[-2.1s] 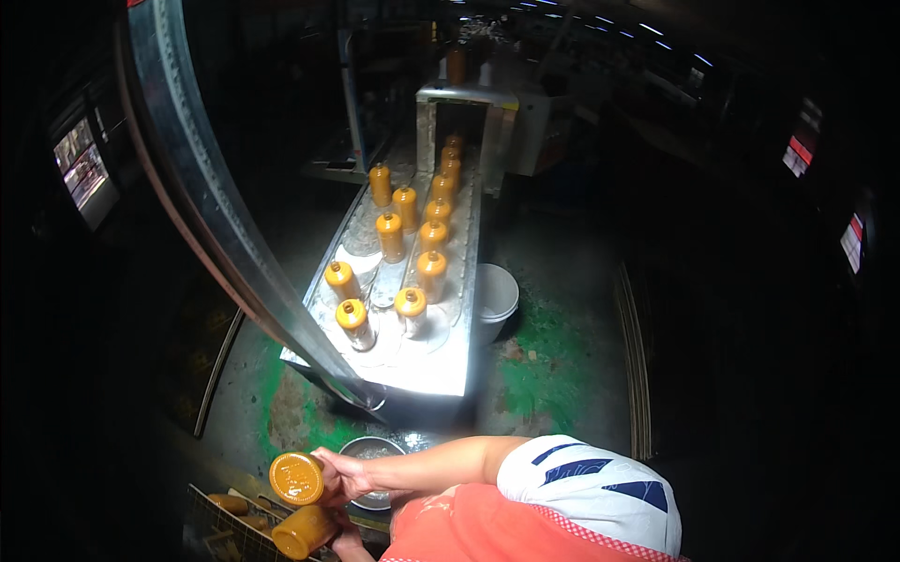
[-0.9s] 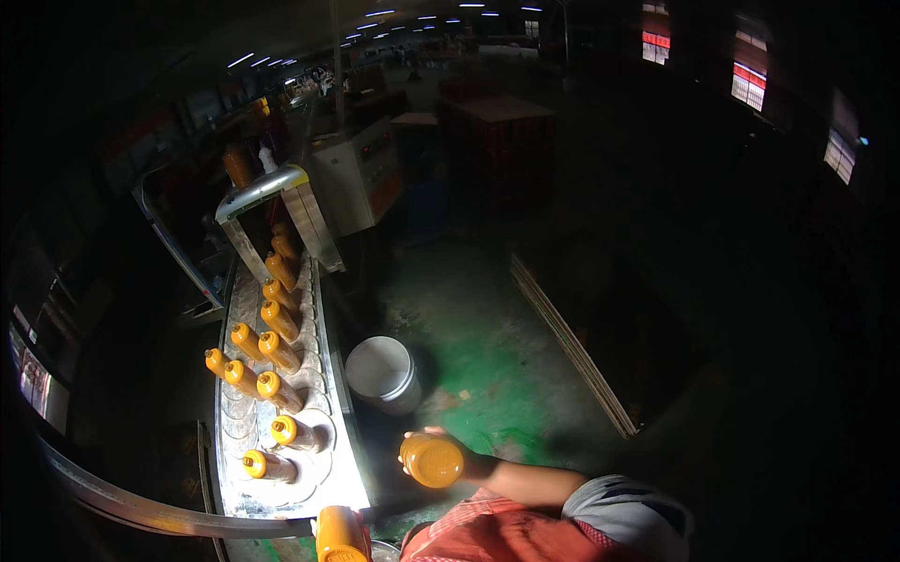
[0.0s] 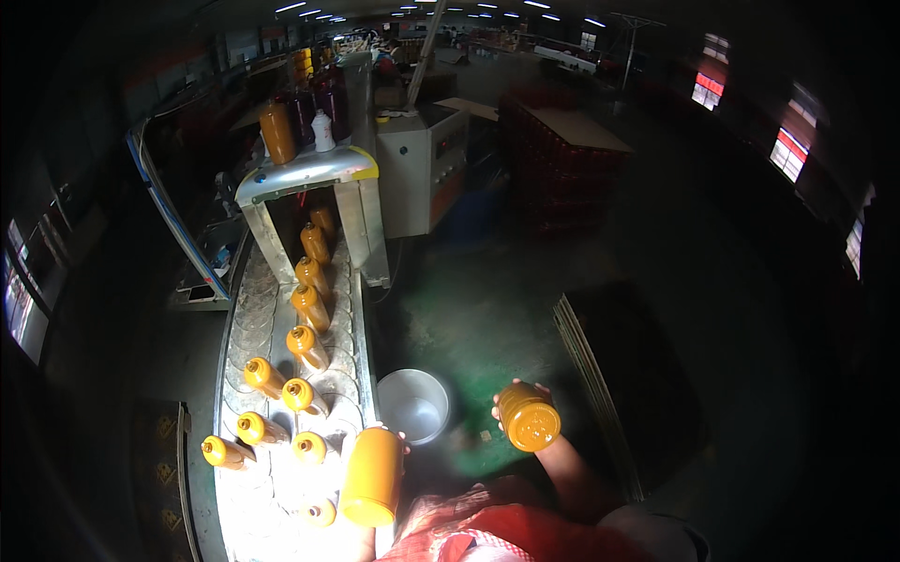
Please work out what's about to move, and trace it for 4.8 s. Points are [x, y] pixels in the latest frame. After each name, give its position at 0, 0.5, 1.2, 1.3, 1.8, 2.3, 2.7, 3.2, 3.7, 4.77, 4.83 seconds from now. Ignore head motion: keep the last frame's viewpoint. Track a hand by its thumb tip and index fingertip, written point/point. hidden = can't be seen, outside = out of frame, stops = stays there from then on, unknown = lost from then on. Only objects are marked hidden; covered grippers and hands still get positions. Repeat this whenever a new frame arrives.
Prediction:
orange bottle: [527, 417] [464, 399] [323, 419] [320, 420] [321, 374] [315, 300] [315, 300] [315, 300] [315, 300] hidden hidden
orange bottle: [373, 476] [361, 523] [311, 461] [317, 451] [299, 322] [299, 322] [299, 322] [299, 322] [299, 322] hidden hidden
orange bottle: [260, 430] [260, 430] [260, 430] [260, 430] [270, 394] [239, 395] [238, 408] [240, 417] [329, 423] stops
orange bottle: [264, 377] [264, 377] [264, 377] [264, 377] [264, 377] [273, 346] [244, 376] [232, 414] stops
left hand: [350, 457]/[376, 446] [319, 527]/[336, 505] [339, 479]/[323, 472] [346, 469]/[332, 461] [272, 380]/[254, 376] [237, 380]/[227, 379] [236, 397]/[226, 395] [239, 418]/[223, 414] [412, 419]/[409, 417] outside outside
right hand: [541, 389]/[522, 384] [450, 370]/[430, 376] [340, 437]/[321, 431] [334, 437]/[319, 434] [330, 389]/[317, 385] [265, 338]/[264, 327] [232, 362]/[228, 355] [301, 362]/[289, 357] [455, 397]/[448, 399] unknown

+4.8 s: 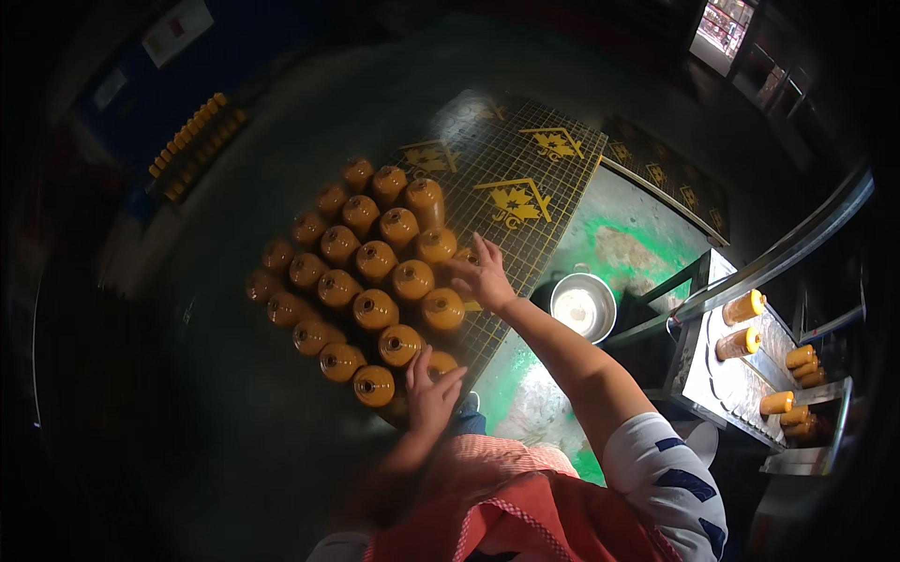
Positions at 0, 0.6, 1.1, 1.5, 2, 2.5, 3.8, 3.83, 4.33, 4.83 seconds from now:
orange bottle: [467, 264] [582, 290] [654, 255] [655, 246] [634, 275] [733, 437] [792, 407] [792, 407] [792, 407] hidden
orange bottle: [440, 368] [494, 372] [587, 268] [583, 237] [575, 239] [652, 311] [783, 405] [783, 405] [783, 405] hidden
left hand: [456, 386]/[460, 368] [476, 370]/[470, 341] [565, 263]/[587, 264] [590, 259]/[597, 257] [571, 250]/[585, 255] [643, 280]/[651, 295] [699, 408]/[700, 409] [693, 409]/[693, 410] [572, 356]/[574, 353] [369, 339]/[360, 324]
right hand: [457, 285]/[449, 262] [606, 284]/[607, 271] [669, 266]/[648, 253] [659, 253]/[641, 239] [648, 278]/[633, 263] [735, 463]/[737, 458] [656, 503]/[667, 501] [661, 501]/[672, 498] [633, 402]/[637, 390] [499, 338]/[497, 318]

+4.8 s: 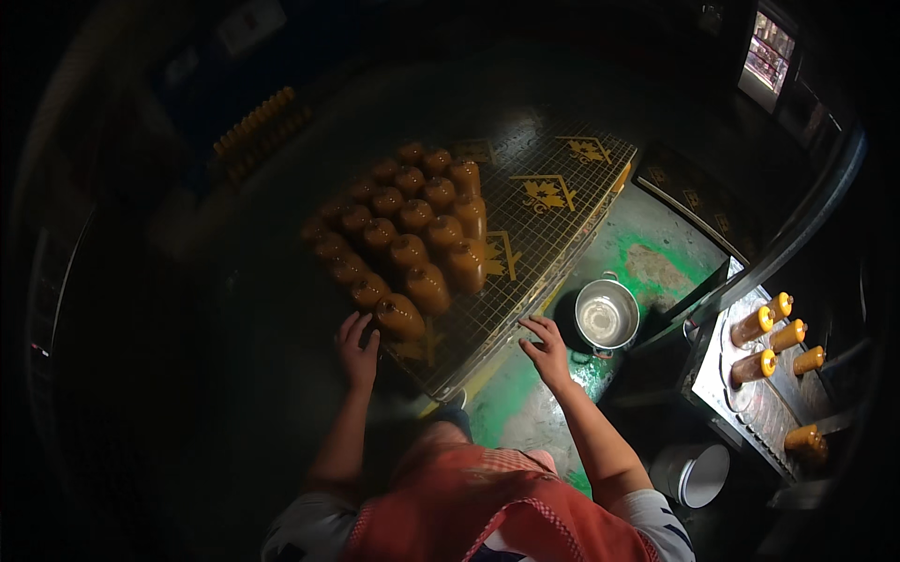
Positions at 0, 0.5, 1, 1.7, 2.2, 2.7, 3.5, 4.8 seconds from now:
orange bottle: [465, 267] [459, 236] [637, 363] [798, 476] [797, 491] [804, 490] hidden hidden
orange bottle: [399, 318] [406, 317] [471, 367] [759, 452] [769, 441] [759, 452] [792, 352] [775, 321]
left hand: [376, 334]/[368, 317] [418, 335]/[421, 314] [464, 362]/[467, 337] [780, 425]/[776, 441] [782, 442]/[779, 461] [781, 448]/[777, 465] [842, 352]/[840, 341] [717, 407]/[715, 407]
right hand: [521, 344]/[521, 321] [467, 275]/[461, 251] [630, 379]/[646, 367] [779, 505]/[781, 488] [768, 508]/[778, 485] [783, 510]/[783, 494] [804, 437]/[810, 433] [728, 469]/[730, 463]

